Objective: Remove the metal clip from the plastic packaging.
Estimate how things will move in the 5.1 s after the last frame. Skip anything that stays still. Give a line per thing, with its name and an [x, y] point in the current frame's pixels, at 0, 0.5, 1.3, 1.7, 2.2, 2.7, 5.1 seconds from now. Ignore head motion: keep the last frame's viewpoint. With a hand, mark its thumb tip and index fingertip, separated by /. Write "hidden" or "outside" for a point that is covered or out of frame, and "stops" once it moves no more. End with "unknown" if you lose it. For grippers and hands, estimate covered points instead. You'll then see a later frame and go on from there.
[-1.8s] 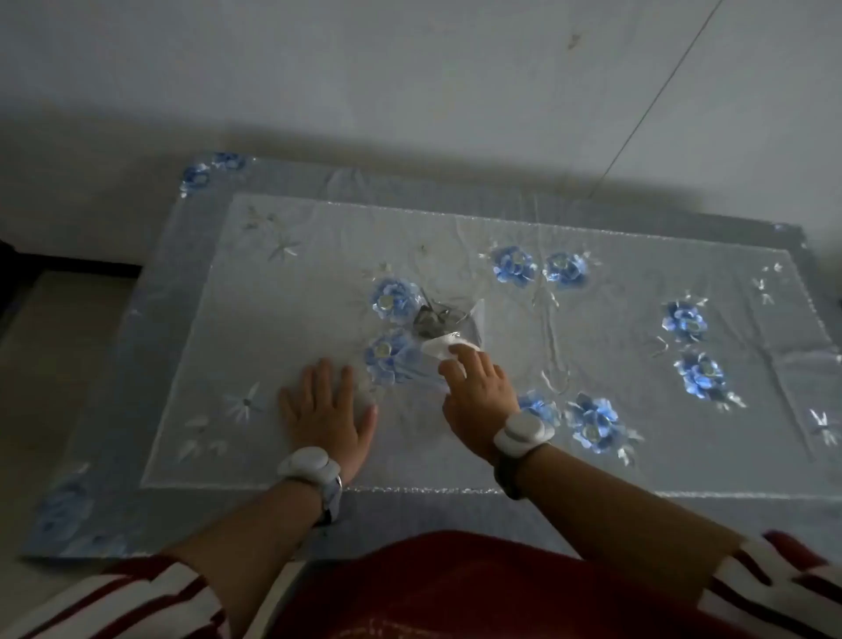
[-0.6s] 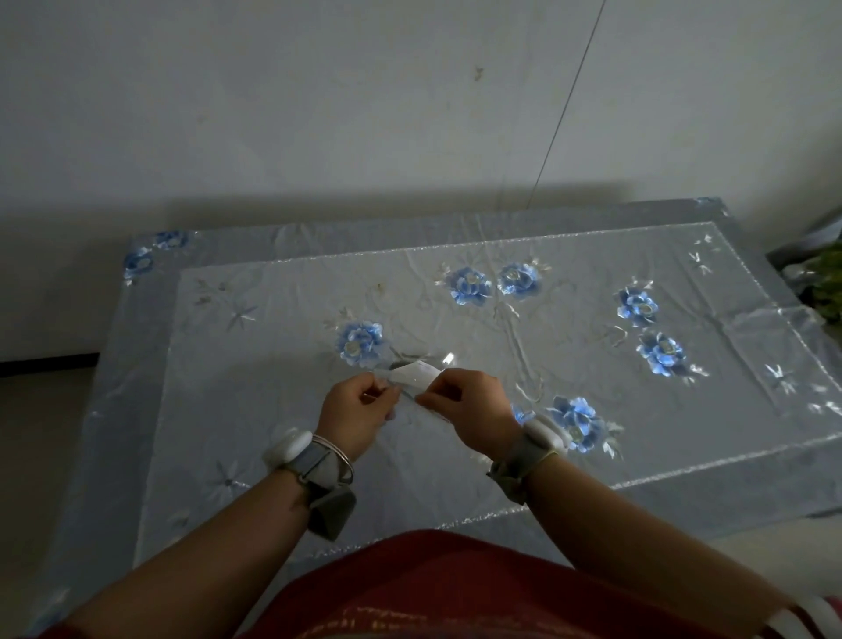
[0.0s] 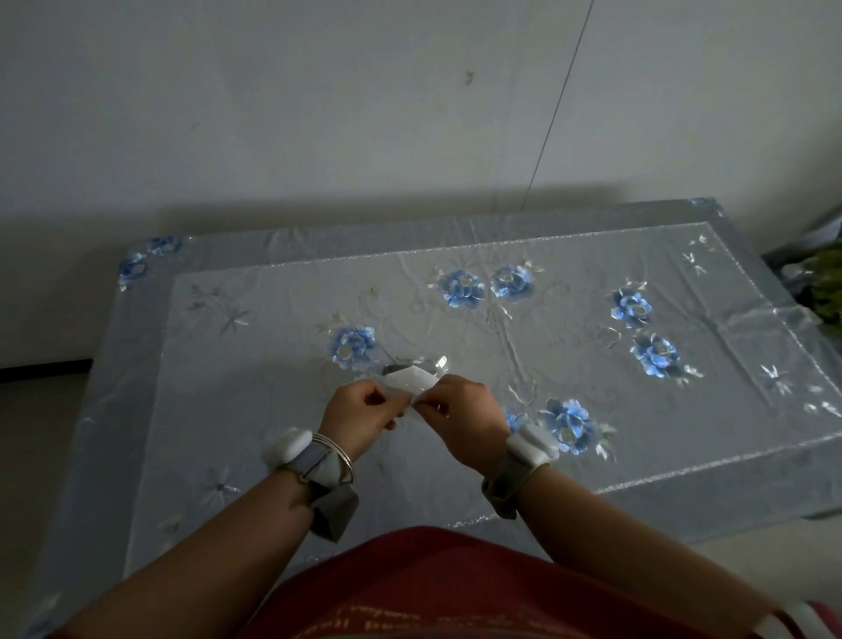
clear plastic bag with white label: [410, 378] [410, 379] [413, 372] [416, 357] [414, 354] [433, 365] [489, 353]
bunch of metal clips: [409, 366] [409, 369] hidden hidden hidden [422, 378] [477, 363]
left hand: [406, 394]/[403, 407] [404, 402]/[410, 415] [410, 396]/[409, 412] [413, 374]/[415, 391] [410, 370]/[413, 384] [417, 401]/[393, 418] [486, 304]/[482, 302]
right hand: [417, 400]/[412, 404] [421, 394]/[415, 397] [432, 384]/[428, 395] [435, 362]/[433, 371] [431, 362]/[428, 366] [469, 333]/[465, 336] [485, 366]/[470, 349]

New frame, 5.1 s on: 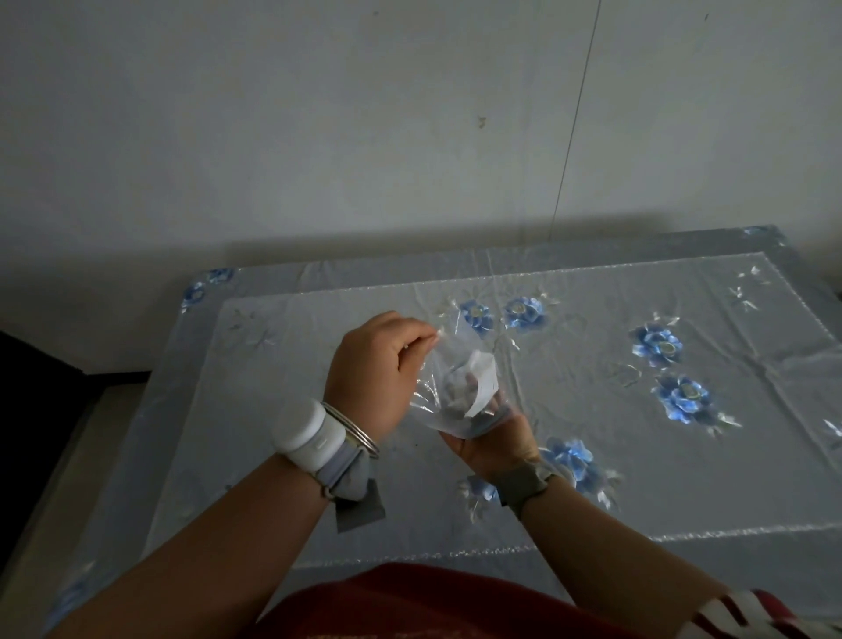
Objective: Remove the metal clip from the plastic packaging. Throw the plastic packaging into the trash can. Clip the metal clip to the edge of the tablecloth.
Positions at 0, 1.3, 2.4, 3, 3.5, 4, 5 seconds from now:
clear plastic bag with white label: [460, 382] outside outside outside hidden hidden hidden
bunch of metal clips: [467, 393] [466, 413] stops
left hand: [433, 333]/[435, 332] [84, 589]/[95, 598] outside outside outside [259, 511]/[258, 466] [347, 497]/[346, 466]
right hand: [473, 396]/[456, 379] [228, 551]/[223, 586] unknown

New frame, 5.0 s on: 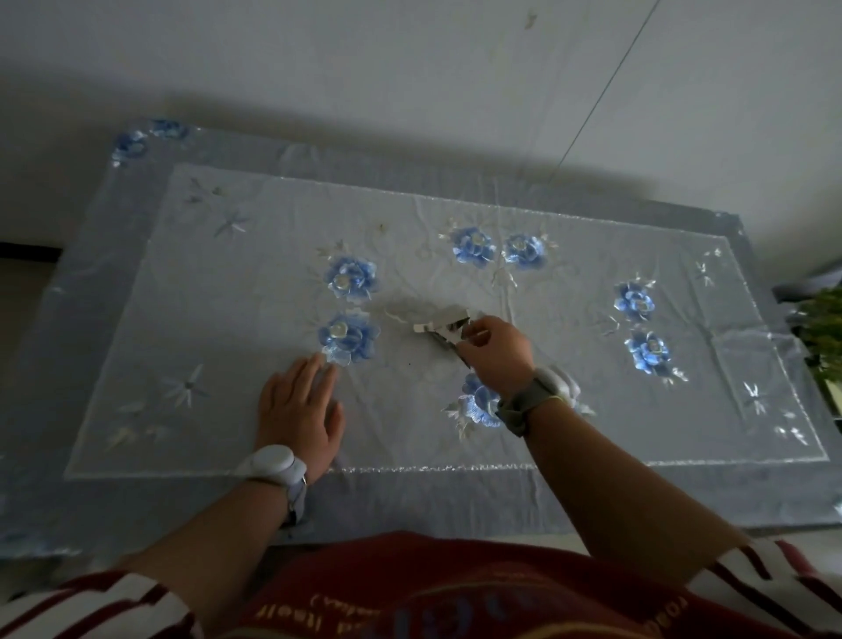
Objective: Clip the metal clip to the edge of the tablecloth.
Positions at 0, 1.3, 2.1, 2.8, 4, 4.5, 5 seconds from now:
triangular metal clip: [463, 332] [380, 371] [273, 540] [234, 555] [227, 552] [240, 543] [247, 517]
left hand: [335, 407]/[330, 377] [371, 391]/[382, 399] [266, 541]/[257, 589] [232, 560]/[235, 592] [189, 556]/[194, 573] [185, 522]/[182, 461] [182, 523]/[180, 461]
right hand: [462, 345]/[463, 336] [394, 369]/[398, 364] [270, 488]/[269, 495] [232, 518]/[245, 524] [241, 564]/[259, 476] [221, 591]/[269, 480] [224, 571]/[266, 477]

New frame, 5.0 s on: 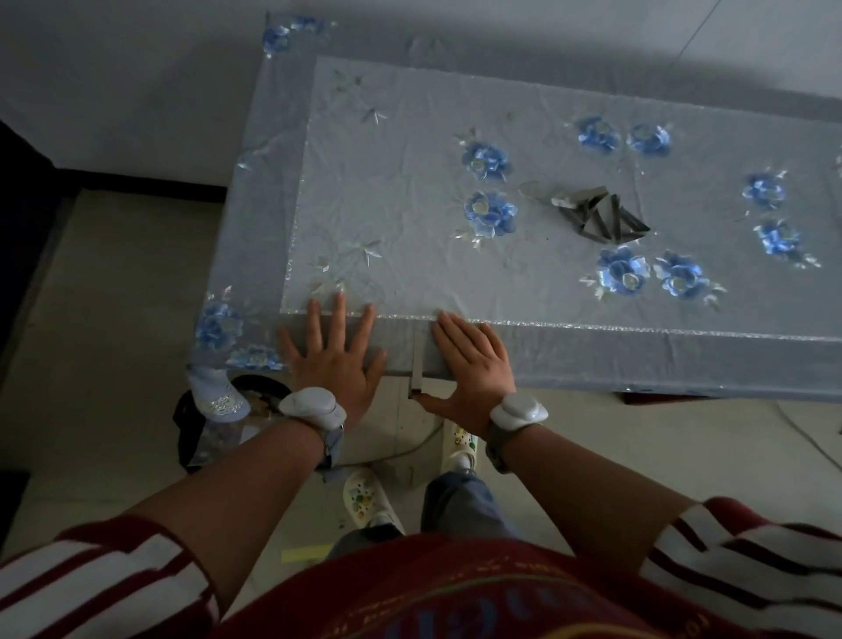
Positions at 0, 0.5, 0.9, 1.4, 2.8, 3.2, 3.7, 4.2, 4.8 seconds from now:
triangular metal clip: hidden hidden hidden [611, 232] [606, 186] [575, 208] [415, 138] [233, 136] [204, 144]
left hand: [380, 349]/[368, 304] [381, 350]/[369, 303] [405, 326]/[389, 288] [530, 278]/[516, 246] [585, 199]/[595, 202] [564, 201]/[563, 209] [401, 152]/[403, 140] [239, 156]/[231, 152] [219, 155]/[216, 165]
right hand: [414, 391]/[437, 322] [417, 383]/[436, 324] [480, 333]/[490, 307] [608, 240]/[604, 233] [635, 178]/[624, 173] [584, 182]/[580, 192] [437, 142]/[434, 150] [266, 141]/[262, 151] [234, 143]/[240, 167]

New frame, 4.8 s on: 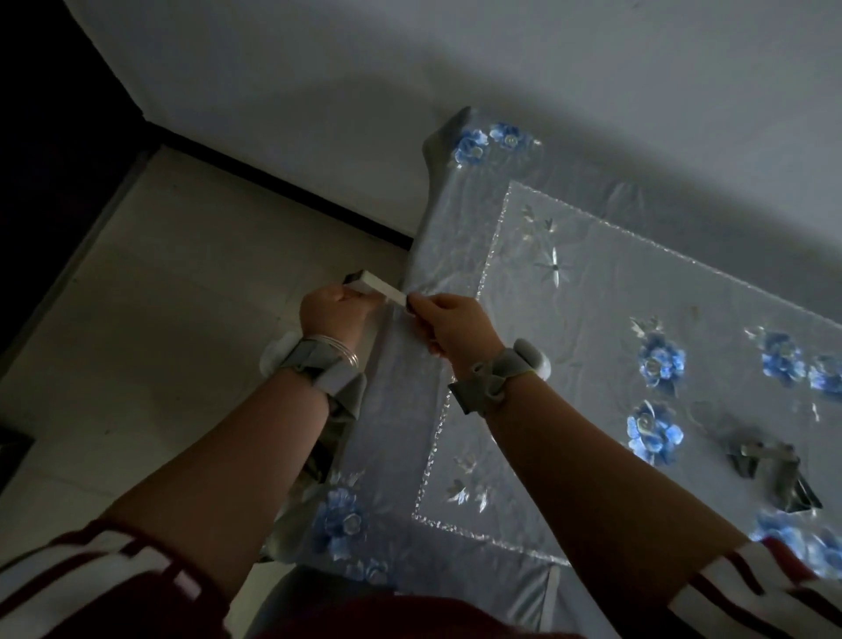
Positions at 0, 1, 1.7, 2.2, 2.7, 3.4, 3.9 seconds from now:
triangular metal clip: [378, 286] [384, 297] [385, 300] [401, 301] [418, 308] [426, 311] [426, 311]
left hand: [385, 291]/[380, 305] [379, 309]/[376, 309] [404, 314]/[358, 285] [399, 312]/[370, 280] [396, 312]/[391, 286] [398, 320]/[390, 288] [650, 460]/[667, 408]
right hand: [410, 293]/[406, 317] [413, 294]/[410, 314] [463, 310]/[474, 288] [463, 321]/[476, 286] [463, 323]/[477, 287] [479, 341]/[482, 310] [719, 486]/[707, 470]

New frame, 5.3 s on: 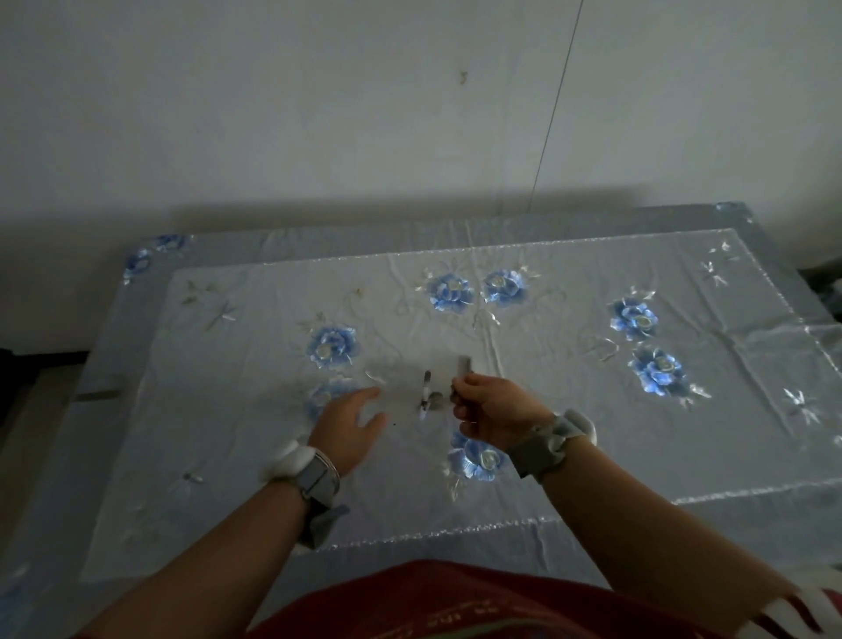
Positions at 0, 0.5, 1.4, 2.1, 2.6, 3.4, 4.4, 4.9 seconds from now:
triangular metal clip: [463, 377] [432, 369] [431, 321] [324, 274] [292, 225] [290, 220] [288, 225] [299, 237]
left hand: [388, 413]/[378, 391] [398, 384]/[407, 380] [407, 345]/[408, 346] [314, 294]/[325, 303] [286, 230]/[290, 249] [282, 220]/[284, 239] [285, 221]/[285, 242] [269, 221]/[265, 228]
right hand: [452, 384]/[455, 389] [455, 366]/[455, 374] [444, 318]/[430, 319] [327, 263]/[325, 263] [290, 216]/[295, 220] [292, 218]/[294, 218] unknown

